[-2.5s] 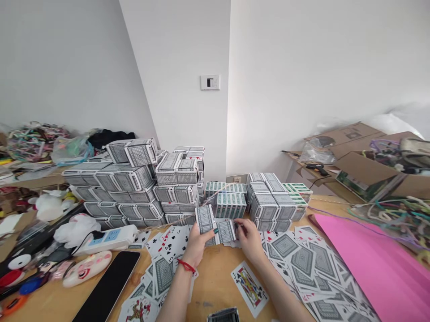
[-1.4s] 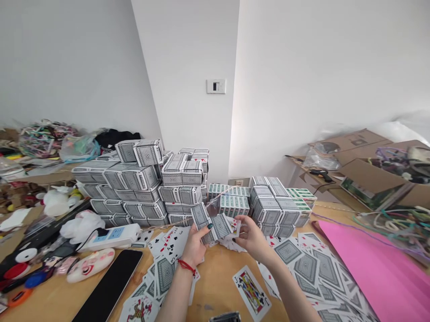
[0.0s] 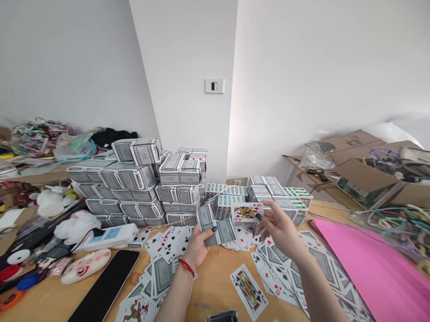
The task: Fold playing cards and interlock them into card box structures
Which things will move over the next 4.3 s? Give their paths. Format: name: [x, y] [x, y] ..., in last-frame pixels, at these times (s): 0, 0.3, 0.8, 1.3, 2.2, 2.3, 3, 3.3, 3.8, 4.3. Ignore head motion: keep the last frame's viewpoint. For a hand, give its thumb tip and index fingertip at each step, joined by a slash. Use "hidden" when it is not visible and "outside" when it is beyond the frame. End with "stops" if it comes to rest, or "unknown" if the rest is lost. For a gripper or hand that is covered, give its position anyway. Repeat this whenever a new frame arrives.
colorful face playing card: [247, 213] [247, 219] [247, 223] [245, 223] [242, 229] [242, 229] [241, 232] [244, 235] [244, 242] [240, 243]
left hand: [215, 229]/[212, 217] [215, 229]/[212, 217] [215, 229]/[212, 217] [216, 229]/[213, 216] [217, 229]/[213, 216] [218, 229]/[213, 217] [218, 230]/[211, 217] [219, 231]/[213, 219] [222, 237]/[218, 226] [223, 236]/[218, 225]
right hand: [260, 215]/[257, 207] [260, 213]/[259, 218] [256, 216]/[258, 223] [253, 215]/[255, 222] [246, 227]/[248, 232] [246, 229]/[248, 233] [245, 232]/[244, 238] [249, 235]/[249, 239] [241, 241]/[245, 252] [239, 241]/[244, 256]

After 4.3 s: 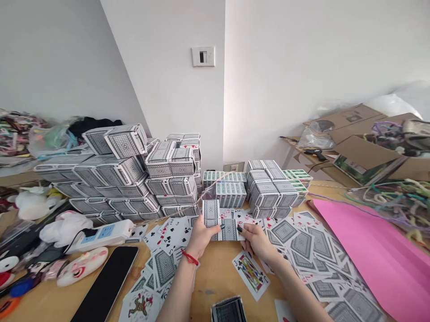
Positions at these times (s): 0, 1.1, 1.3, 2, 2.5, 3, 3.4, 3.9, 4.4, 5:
interlocked folded card structure: [218, 224] [221, 220] [222, 220] [228, 225] [226, 222] [222, 223] [225, 223] [220, 218] [224, 216] [223, 221]
colorful face playing card: [241, 230] [245, 223] [246, 222] hidden hidden hidden hidden hidden hidden hidden
black clubs number card: hidden hidden hidden hidden hidden hidden hidden [257, 256] [248, 256] [247, 219]
left hand: [223, 225]/[217, 214] [223, 223]/[216, 211] [225, 224]/[218, 210] [231, 226]/[223, 213] [230, 225]/[223, 213] [227, 225]/[219, 211] [231, 225]/[224, 213] [212, 217]/[214, 212] [220, 218]/[219, 212] [223, 228]/[228, 222]

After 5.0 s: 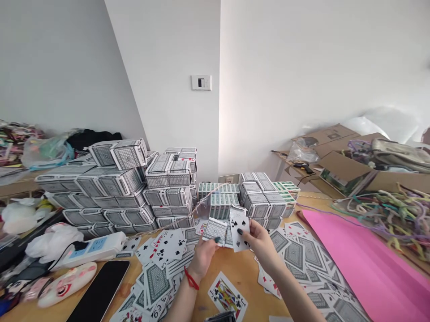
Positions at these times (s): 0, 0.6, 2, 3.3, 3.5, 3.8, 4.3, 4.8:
interlocked folded card structure: [217, 232] [228, 253] [222, 234] [224, 245] stops
black clubs number card: [240, 229] [238, 234] [245, 226] [244, 237] stops
left hand: [217, 238]/[222, 232] [226, 243]/[224, 239] [215, 233]/[211, 227] [218, 237]/[216, 232] [219, 238]/[217, 231] [221, 239]/[219, 232] stops
right hand: [240, 230]/[241, 232] [244, 229]/[247, 237] [244, 232]/[251, 241] [244, 238]/[245, 238] [242, 240]/[244, 240] [243, 242]/[242, 241] [242, 239]/[243, 241] [242, 245]/[242, 244]

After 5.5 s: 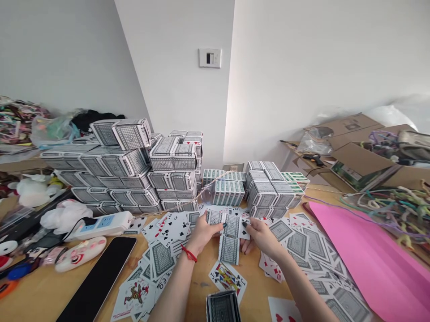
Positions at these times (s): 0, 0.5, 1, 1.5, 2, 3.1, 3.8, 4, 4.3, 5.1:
right hand: [242, 227]/[245, 230] [242, 222]/[245, 230] [242, 220]/[244, 229] [242, 220]/[243, 228] [242, 225]/[237, 222] [245, 219]/[245, 224] [244, 217]/[235, 215] [243, 217]/[236, 211] [243, 218]/[236, 213] [244, 219]/[236, 220]

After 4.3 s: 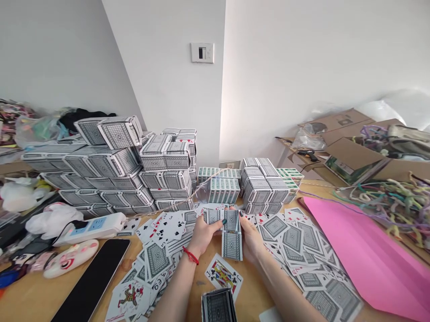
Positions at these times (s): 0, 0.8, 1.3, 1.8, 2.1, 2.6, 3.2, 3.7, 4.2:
interlocked folded card structure: [227, 228] [227, 228] [224, 226] [223, 223] [226, 223] [229, 212] [220, 211] [211, 207] [208, 206]
left hand: [226, 220]/[223, 212] [226, 221]/[223, 216] [223, 220]/[219, 215] [221, 217]/[217, 210] [209, 211]/[210, 204] [223, 226]/[224, 211] [217, 218]/[215, 212] [207, 214]/[201, 209] [205, 212]/[202, 207]
right hand: [238, 215]/[231, 210] [239, 216]/[231, 218] [235, 220]/[227, 221] [232, 220]/[231, 209] [237, 217]/[233, 214] [241, 219]/[250, 200] [234, 222]/[227, 220] [231, 225]/[232, 209] [220, 232]/[218, 215]

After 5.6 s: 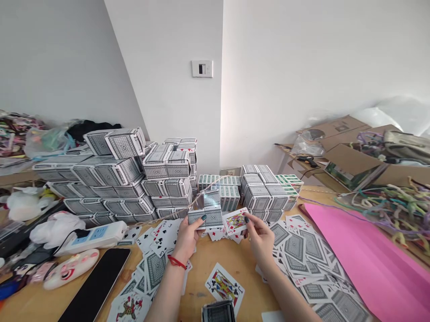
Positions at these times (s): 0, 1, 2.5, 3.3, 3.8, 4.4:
interlocked folded card structure: [208, 213] [209, 213] [209, 215] [211, 216] [212, 217] [217, 220]
left hand: [205, 220]/[199, 215] [206, 220]/[201, 214] [205, 221]/[201, 215] [208, 221]/[203, 216] [208, 221]/[205, 216] [212, 225]/[207, 218]
right hand: [248, 220]/[246, 215] [245, 221]/[242, 223] [243, 224]/[238, 223] [241, 221]/[238, 224] [242, 222]/[240, 227] [237, 225]/[240, 235]

